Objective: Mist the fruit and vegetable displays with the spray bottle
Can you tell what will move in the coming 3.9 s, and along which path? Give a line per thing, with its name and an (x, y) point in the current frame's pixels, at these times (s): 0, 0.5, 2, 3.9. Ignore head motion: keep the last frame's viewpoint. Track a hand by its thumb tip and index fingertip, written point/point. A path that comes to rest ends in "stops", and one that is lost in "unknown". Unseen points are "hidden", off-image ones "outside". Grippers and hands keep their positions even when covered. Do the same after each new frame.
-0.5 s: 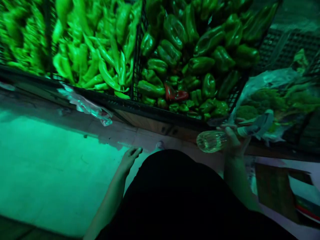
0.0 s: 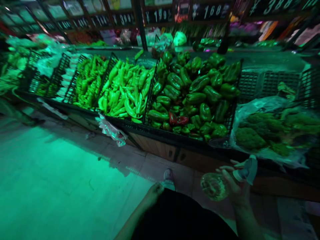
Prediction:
clear spray bottle: (222, 183) hidden (117, 140) (60, 122)
left hand: (166, 186)/(162, 192) (159, 184)/(157, 185) (105, 151)/(121, 142) (57, 125)/(72, 127)

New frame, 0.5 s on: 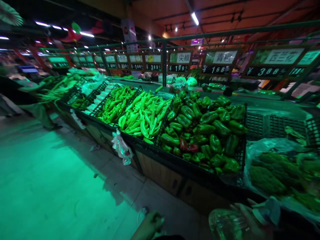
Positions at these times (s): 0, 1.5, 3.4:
clear spray bottle: hidden (132, 157) (86, 132)
left hand: (167, 218)/(162, 220) (119, 166)/(133, 159) (84, 134)/(92, 138)

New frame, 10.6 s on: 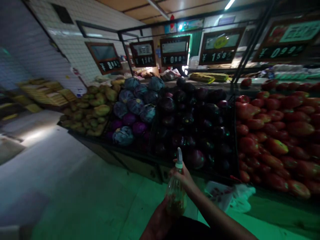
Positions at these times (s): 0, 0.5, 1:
clear spray bottle: (177, 189) (164, 187) (148, 187)
left hand: (169, 196)/(177, 197) (158, 190)/(165, 191) (144, 189)/(151, 191)
right hand: (170, 171)/(173, 163) (158, 170)/(162, 159) (144, 167)/(153, 158)

